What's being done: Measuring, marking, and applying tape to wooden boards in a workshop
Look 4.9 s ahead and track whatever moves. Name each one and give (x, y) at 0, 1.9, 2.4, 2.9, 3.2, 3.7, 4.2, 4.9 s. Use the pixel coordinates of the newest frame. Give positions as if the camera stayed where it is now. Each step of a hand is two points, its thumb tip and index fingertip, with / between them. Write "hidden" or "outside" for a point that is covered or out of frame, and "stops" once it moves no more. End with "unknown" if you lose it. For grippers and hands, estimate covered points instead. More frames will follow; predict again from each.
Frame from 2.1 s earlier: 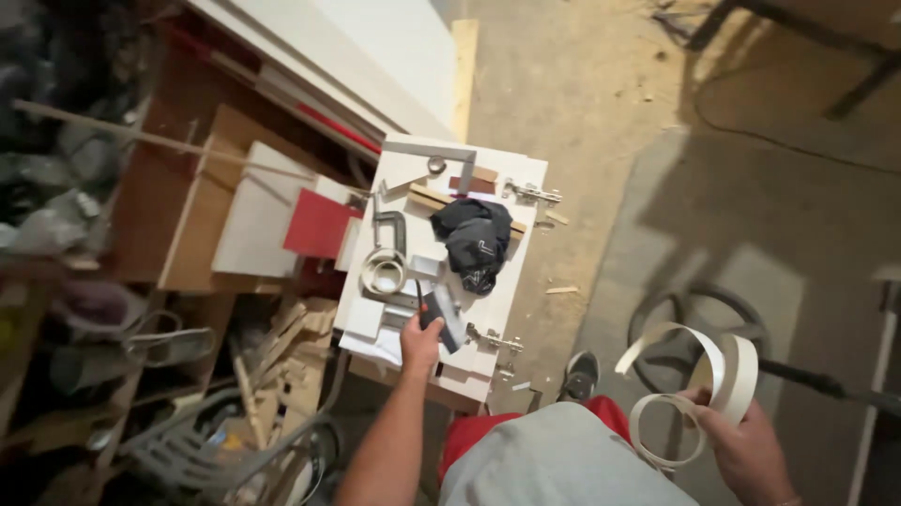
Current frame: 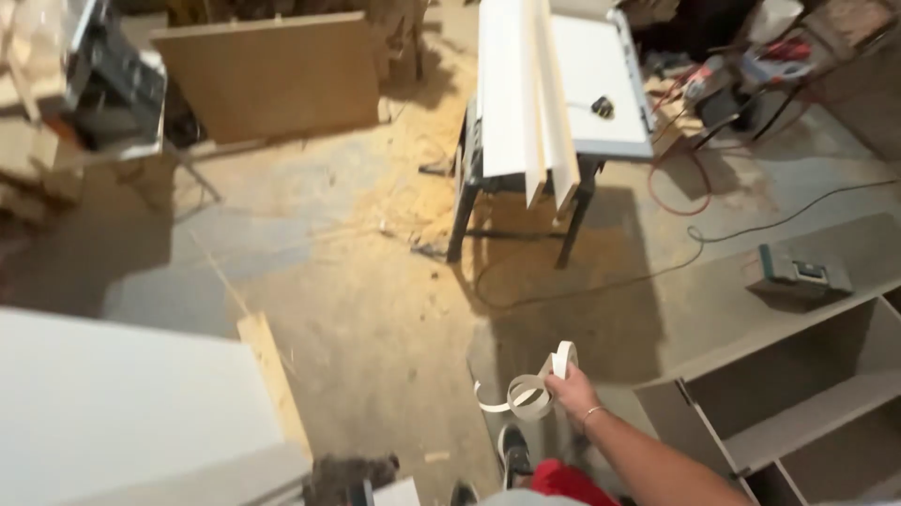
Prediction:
large roll of cream edge banding tape: (565, 361) hidden hidden hidden (774, 32) outside outside outside
small coil of edge banding tape: (528, 398) hidden hidden hidden (739, 67) (708, 29) outside (669, 1)
loose curled strip of edge banding: (489, 402) hidden hidden hidden (702, 52) (696, 6) outside outside
red-black utility knife with grey sanding block: hidden (515, 92) (485, 114) (504, 110) (505, 112) (505, 111) (500, 113) (494, 109)

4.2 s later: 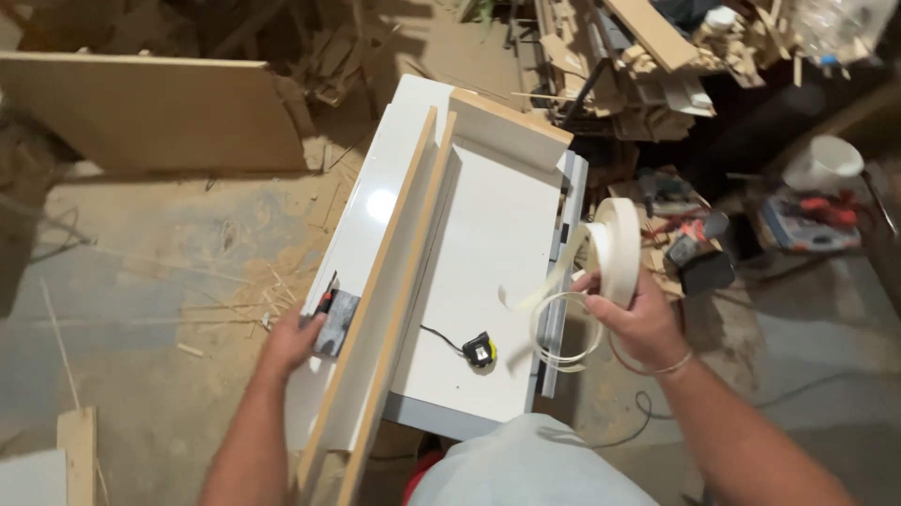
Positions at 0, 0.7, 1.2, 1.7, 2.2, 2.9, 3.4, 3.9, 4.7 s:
large roll of cream edge banding tape: (615, 253) (557, 257) (567, 236) (513, 221) (521, 238) (574, 190) (562, 147) (544, 161) (514, 182)
small coil of edge banding tape: (566, 329) (534, 310) (501, 348) (487, 340) (480, 345) (477, 291) stops
loose curled strip of edge banding: (552, 274) (539, 254) (542, 259) hidden hidden (547, 200) (550, 151) (532, 175) (517, 221)
left hand: (328, 313)/(306, 300) (567, 337)/(559, 322) (530, 377)/(524, 365) (526, 326)/(520, 320) (523, 333)/(529, 352) (511, 277)/(491, 270) (554, 191)/(538, 186) (546, 200)/(534, 202) (524, 262)/(520, 263)
right hand: (582, 300)/(592, 276) (554, 275)/(549, 265) (572, 267)/(563, 251) (539, 258)/(530, 245) (549, 258)/(536, 253) (619, 180)/(579, 176) (612, 126)/(581, 142) (582, 135)/(546, 140) (548, 191)/(536, 188)

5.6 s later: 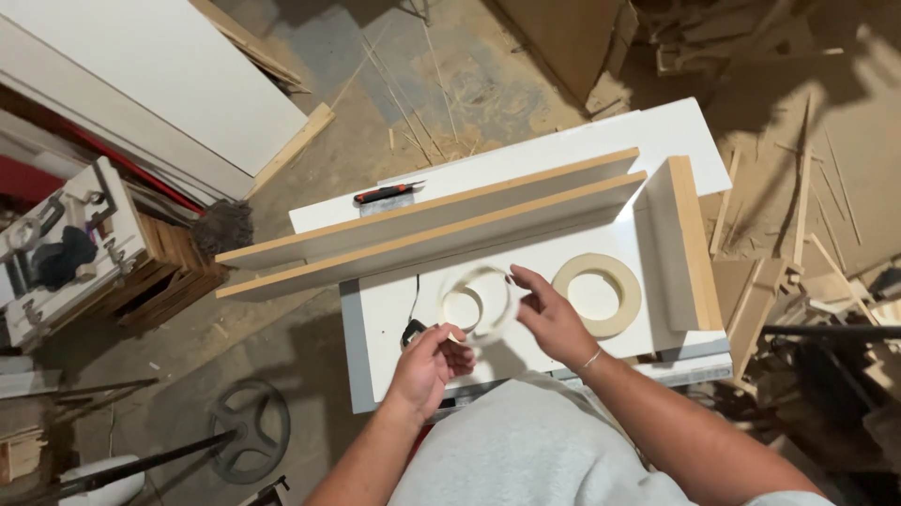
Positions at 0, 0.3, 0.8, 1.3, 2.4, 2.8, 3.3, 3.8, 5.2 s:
loose curled strip of edge banding: (479, 304) (488, 316) (464, 301) (359, 321) (326, 311) (337, 327) (328, 339) (321, 343) (326, 352)
left hand: (446, 328)/(461, 339) (451, 338)/(458, 348) (416, 330)/(402, 312) (348, 361)/(342, 366) (294, 353)/(318, 338) (298, 371)/(321, 360) (302, 383)/(318, 372) (291, 372)/(307, 345) (333, 354)/(342, 350)
right hand: (511, 305)/(508, 271) (523, 304)/(509, 307) (480, 330)/(485, 339) (385, 368)/(383, 368) (371, 333)/(382, 319) (378, 329)/(383, 335) (351, 340)/(356, 324) (350, 351)/(366, 312) (328, 396)/(317, 389)

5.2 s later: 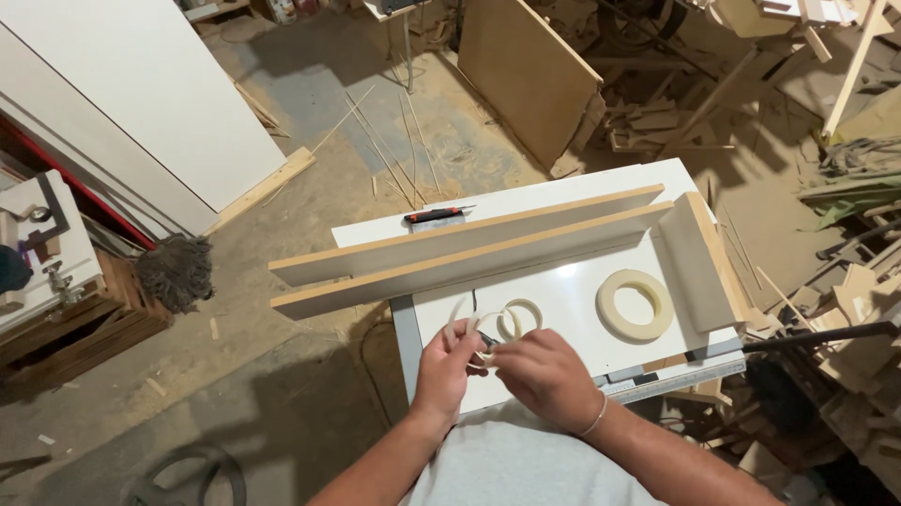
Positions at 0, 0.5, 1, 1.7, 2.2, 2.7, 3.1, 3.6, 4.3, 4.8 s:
loose curled strip of edge banding: (481, 329) (493, 330) (494, 335) (492, 331) (541, 318) (514, 308) (572, 329) (614, 308) (573, 313) (522, 321)
left hand: (477, 336)/(481, 333) (481, 335)/(480, 328) (486, 339)/(478, 324) (476, 334)/(469, 325) (485, 352)/(479, 339) (506, 324)/(489, 316) (577, 354)/(572, 325) (607, 299)/(617, 314) (569, 298)/(561, 296) (506, 296)/(501, 301)
right hand: (502, 365)/(494, 357) (520, 340)/(515, 330) (522, 337)/(519, 331) (524, 340)/(520, 326) (597, 296)/(589, 282) (521, 335)/(513, 331) (577, 328)/(574, 339) (631, 300)/(616, 288) (577, 304)/(578, 302) (529, 308)/(524, 303)

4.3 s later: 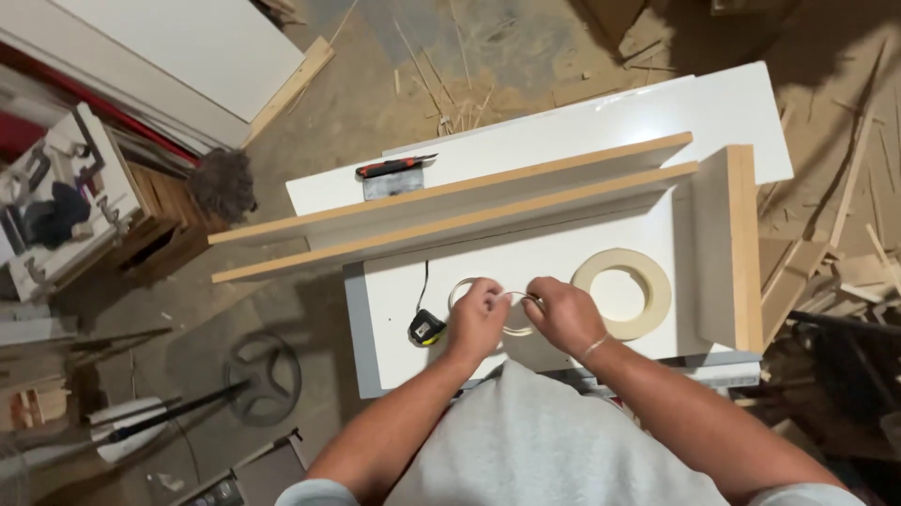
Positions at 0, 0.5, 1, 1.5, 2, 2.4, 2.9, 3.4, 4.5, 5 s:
large roll of cream edge banding tape: (621, 294) (621, 294) (621, 294) (621, 294) (621, 294) (621, 294) (621, 294) (621, 294) (617, 291) (588, 316)
small coil of edge banding tape: (465, 297) (468, 304) (470, 287) (463, 289) (470, 287) (479, 281) (495, 288) (723, 132) (717, 127) (717, 127)
loose curled strip of edge banding: (517, 312) (465, 309) (468, 286) (464, 288) (471, 287) (479, 281) (495, 288) (723, 133) (717, 127) (717, 127)
left hand: (511, 297)/(504, 291) (440, 286)/(437, 289) (492, 315)/(475, 295) (468, 307)/(469, 310) (466, 305)/(470, 303) (474, 302)/(479, 307) (484, 303)/(484, 302) (440, 338)/(440, 337) (509, 325)/(507, 323) (489, 363)/(500, 358)
right hand: (526, 300)/(531, 295) (480, 290)/(478, 281) (486, 279)/(491, 265) (479, 285)/(478, 274) (490, 285)/(478, 264) (495, 282)/(485, 261) (508, 277)/(511, 270) (756, 127)/(758, 134) (642, 298)/(656, 288) (491, 372)/(491, 381)

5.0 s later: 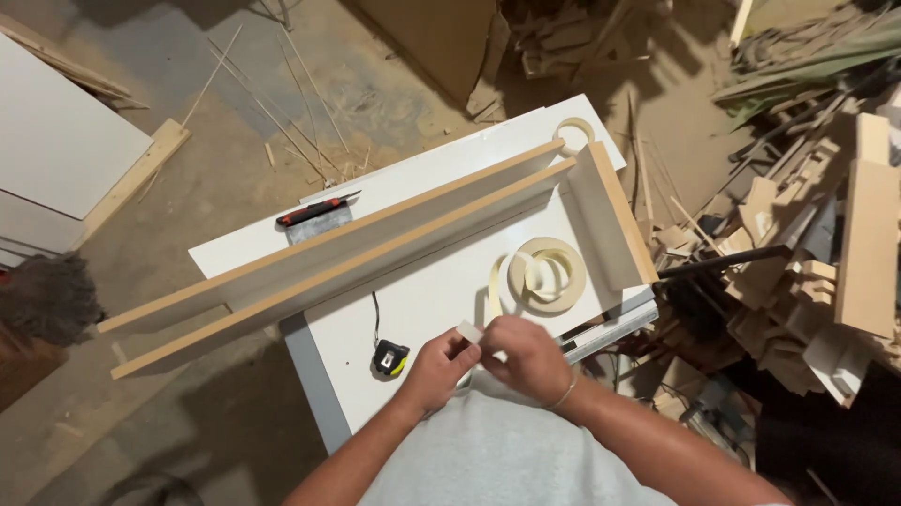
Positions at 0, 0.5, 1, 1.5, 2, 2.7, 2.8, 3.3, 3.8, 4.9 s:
large roll of cream edge banding tape: (546, 275) (531, 295) (525, 293) (519, 286) (536, 280) (545, 275) (546, 275) (547, 275) (537, 278) (523, 288)
left hand: (479, 342)/(484, 339) (394, 408)/(434, 394) (358, 396)/(376, 366) (362, 396)/(363, 399) (163, 379)/(161, 379) (21, 390)/(37, 404) (15, 392)/(36, 406) (4, 432)/(7, 426) outside (67, 407)/(47, 387)
right hand: (483, 350)/(488, 354) (458, 358)/(446, 334) (425, 377)/(412, 373) (444, 358)/(435, 341) (550, 264)/(558, 268) (604, 209)/(584, 198) (607, 210)/(588, 199) (592, 194)/(600, 198) (582, 252)/(586, 241) (608, 223)/(619, 229)

